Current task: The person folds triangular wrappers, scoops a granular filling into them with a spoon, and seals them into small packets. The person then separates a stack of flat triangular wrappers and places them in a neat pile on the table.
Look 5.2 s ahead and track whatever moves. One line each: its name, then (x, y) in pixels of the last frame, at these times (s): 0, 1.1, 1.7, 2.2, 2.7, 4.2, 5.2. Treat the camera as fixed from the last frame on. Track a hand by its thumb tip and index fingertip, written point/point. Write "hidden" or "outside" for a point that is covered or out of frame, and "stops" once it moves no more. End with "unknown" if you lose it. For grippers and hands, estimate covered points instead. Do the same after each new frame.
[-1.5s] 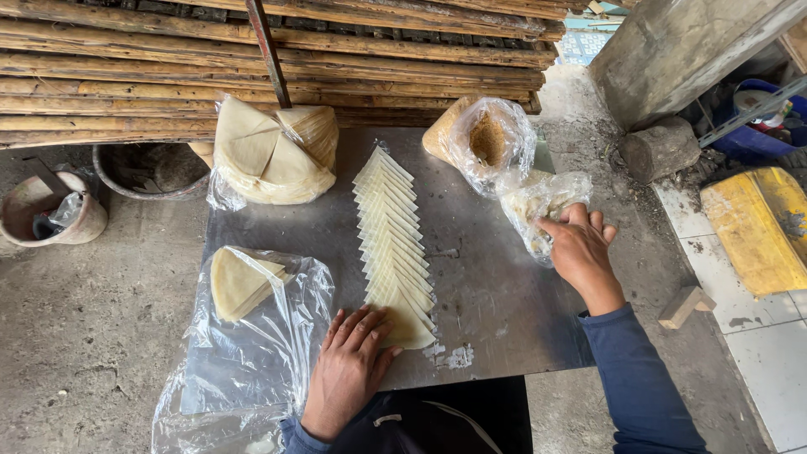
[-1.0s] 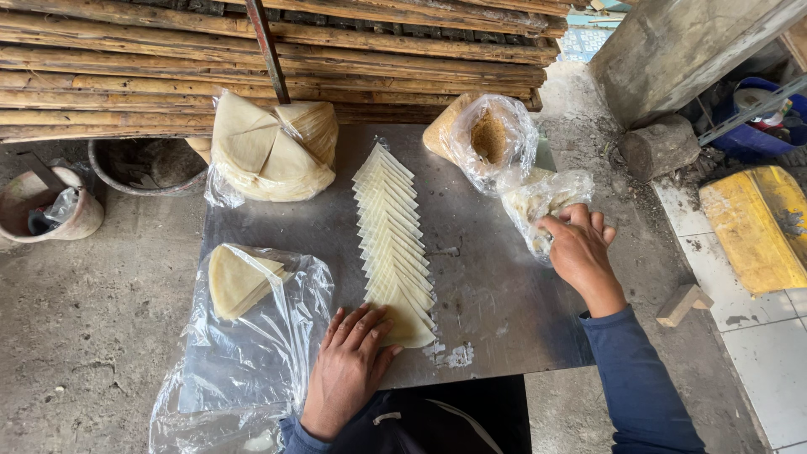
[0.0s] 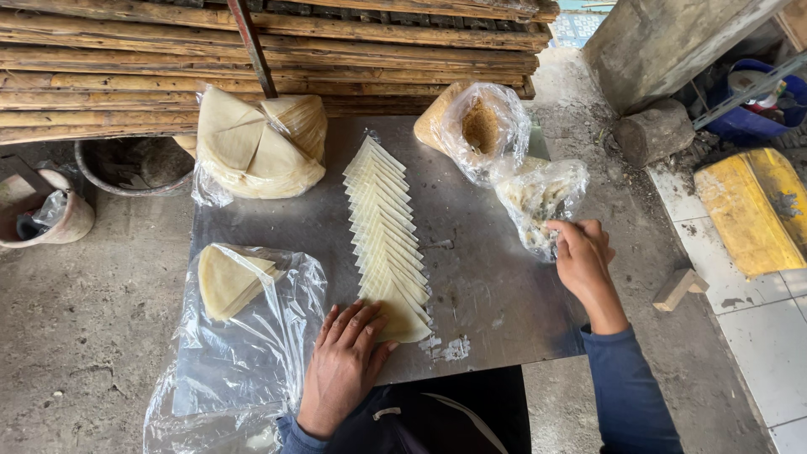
small dab of white paste: hidden (541, 253) (505, 273) (391, 283) (386, 289) (387, 292) hidden
left hand: (394, 345)/(384, 315) (394, 345)/(383, 315) (397, 343)/(385, 316) (390, 321)/(369, 282) stops
right hand: (561, 243)/(547, 229) (554, 275)/(538, 255) (526, 298)/(512, 277) (416, 310)/(391, 282) (424, 294)/(398, 272) (425, 302)/(389, 296) (438, 267)/(392, 272)

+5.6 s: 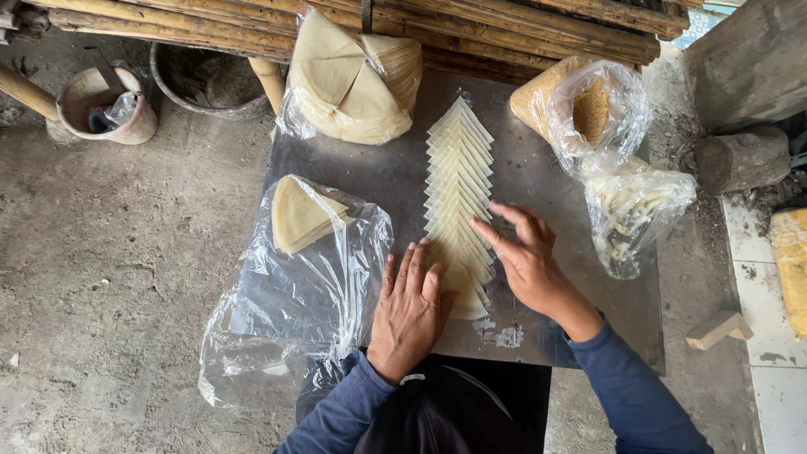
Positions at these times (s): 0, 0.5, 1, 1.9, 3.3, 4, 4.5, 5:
left hand: (453, 292)/(437, 263) (461, 301)/(445, 260) (447, 290)/(440, 255) (448, 289)/(438, 255) (442, 256)/(440, 217) stops
right hand: (500, 245)/(473, 221) (479, 270)/(457, 247) (502, 255)/(466, 229) (473, 265)/(455, 238) (461, 256)/(462, 206) (466, 253)/(459, 214) (472, 227)/(463, 195) (480, 287)/(463, 256)

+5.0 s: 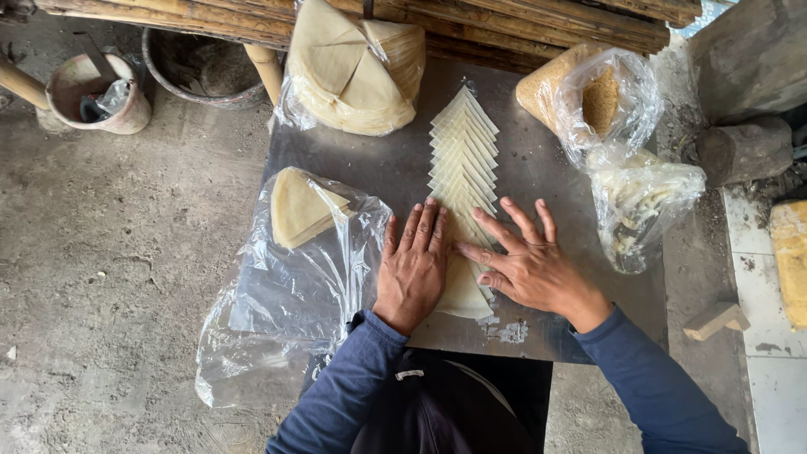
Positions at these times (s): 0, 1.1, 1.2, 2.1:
right hand: (480, 282)/(463, 249) (479, 244)/(459, 213) (476, 245)/(457, 220) (484, 191)/(464, 172)

